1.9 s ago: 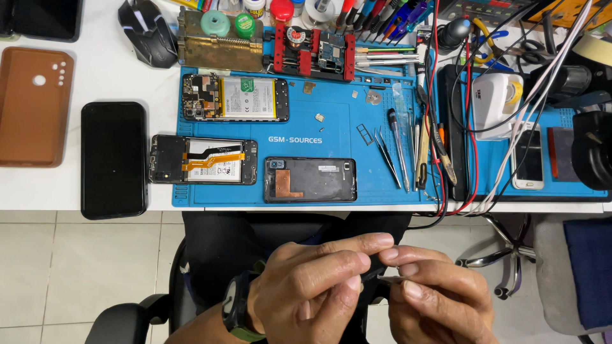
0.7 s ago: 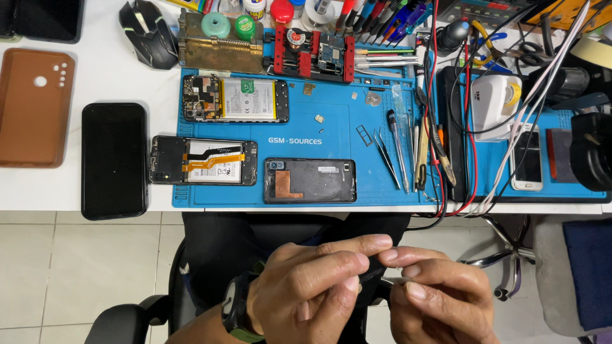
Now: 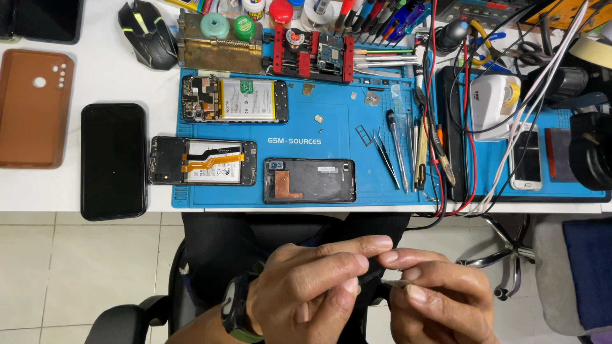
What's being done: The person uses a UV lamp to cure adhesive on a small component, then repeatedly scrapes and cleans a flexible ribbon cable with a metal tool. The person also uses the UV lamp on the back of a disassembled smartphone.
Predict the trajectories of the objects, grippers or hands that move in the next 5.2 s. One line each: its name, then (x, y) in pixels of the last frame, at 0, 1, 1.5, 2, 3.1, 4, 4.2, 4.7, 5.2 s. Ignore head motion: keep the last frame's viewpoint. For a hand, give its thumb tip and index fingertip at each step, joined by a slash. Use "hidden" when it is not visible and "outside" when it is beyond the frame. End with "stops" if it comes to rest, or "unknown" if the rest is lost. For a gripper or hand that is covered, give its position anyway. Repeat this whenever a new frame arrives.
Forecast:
small black plastic strip component: (373, 269) (372, 269) (372, 270) (362, 259) (368, 253) hidden hidden hidden hidden
thin metal scalpel blade: (394, 283) (392, 278) (393, 281) (416, 281) (414, 269) (330, 114) (326, 115) (325, 115) (338, 124)
left hand: (346, 279)/(354, 261) (344, 279)/(353, 263) (345, 278)/(353, 261) (328, 260)/(342, 260) (338, 246)/(353, 251) (286, 150)/(308, 135) (283, 162)/(307, 138) stops
right hand: (399, 286)/(415, 292) (399, 285)/(411, 290) (400, 285)/(414, 291) (419, 285)/(440, 293) (421, 288)/(434, 279) (333, 114)/(331, 111) (331, 116)/(329, 113) (331, 115)/(327, 113) (346, 125)/(345, 123)

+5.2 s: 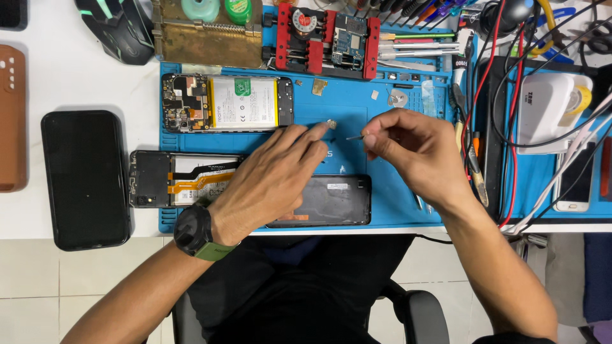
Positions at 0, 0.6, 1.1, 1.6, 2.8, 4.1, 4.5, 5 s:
thin metal scalpel blade: (357, 138) outside outside outside outside outside stops
left hand: (286, 179)/(317, 154) outside outside outside outside outside outside outside
right hand: (366, 140)/(365, 138) outside outside outside outside outside outside outside

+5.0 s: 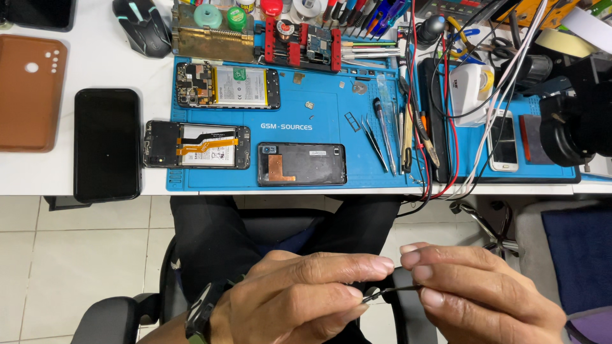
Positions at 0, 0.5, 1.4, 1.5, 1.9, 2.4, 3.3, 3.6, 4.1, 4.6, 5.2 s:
small black plastic strip component: (372, 292) (372, 294) (374, 294) (374, 293) (375, 293) (372, 289) (376, 277) stops
thin metal scalpel blade: (403, 289) (403, 289) (406, 291) (407, 291) (437, 293) (450, 288) (396, 293) (396, 290) (394, 287) (405, 295) (393, 275)
left hand: (354, 311)/(355, 301) (352, 312)/(352, 300) (351, 311)/(353, 298) (351, 311)/(354, 298) (354, 310)/(355, 292) (355, 277)/(353, 282) (355, 277)/(355, 283) (358, 276)/(357, 285) (359, 277)/(357, 285) (359, 276)/(356, 287) (360, 280)/(354, 289)
right hand: (420, 310)/(421, 293) (418, 311)/(420, 292) (424, 315)/(426, 296) (422, 313)/(426, 295) (447, 320)/(457, 296) (483, 321)/(474, 288) (401, 293)/(415, 298) (393, 291)/(408, 300) (389, 289)/(406, 298) (413, 307)/(424, 298) (403, 288)/(408, 276)

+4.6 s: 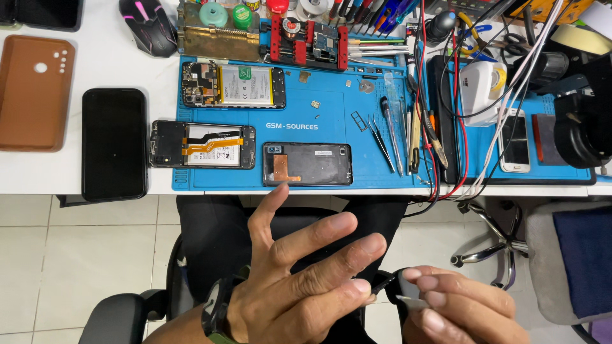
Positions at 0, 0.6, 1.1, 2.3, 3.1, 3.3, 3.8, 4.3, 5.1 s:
small black plastic strip component: (382, 284) (381, 281) (378, 284) (381, 289) (368, 286) (364, 279) (362, 263) (287, 191) (276, 157)
thin metal scalpel blade: (411, 302) (399, 283) (392, 282) (393, 288) (430, 289) (464, 279) (466, 257) (389, 176) (324, 107)
left hand: (363, 285)/(360, 296) (364, 289)/(358, 298) (361, 292)/(355, 296) (365, 299)/(359, 300) (346, 294)/(347, 292) (343, 283)/(342, 286) (339, 264)/(340, 265) (276, 194)/(275, 195) (262, 158)/(265, 160)
right hand: (419, 314)/(431, 307) (409, 297)/(415, 285) (403, 303)/(406, 283) (407, 306)/(409, 289) (437, 307)/(445, 293) (467, 294)/(478, 285) (468, 266)/(480, 261) (418, 165)/(419, 158) (332, 107)/(328, 96)

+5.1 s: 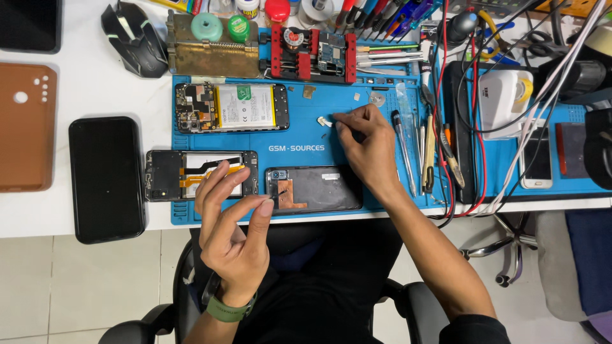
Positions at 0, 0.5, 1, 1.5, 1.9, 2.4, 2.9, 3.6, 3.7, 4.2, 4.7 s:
small black plastic strip component: (279, 197) (306, 202) (366, 197) (385, 201) (380, 215) (348, 207) (340, 205) stops
round dark gray UV lamp: (459, 27) (451, 26) (539, 13) (465, 180) (427, 204) (394, 195) (372, 185) (368, 190) stops
left hand: (264, 200)/(268, 200) (289, 207)/(297, 202) (353, 201)/(358, 197) (373, 208)/(374, 203) (371, 223)/(371, 218) (337, 211)/(338, 210) (327, 207)/(333, 207) (330, 207)/(331, 206) stops
right hand: (339, 124)/(334, 111) (433, 44)/(461, 2) (520, 14)/outside (480, 195)/(510, 169) (430, 219)/(460, 199) (392, 207)/(425, 182) (364, 197)/(406, 175) (363, 198)/(401, 183) stops

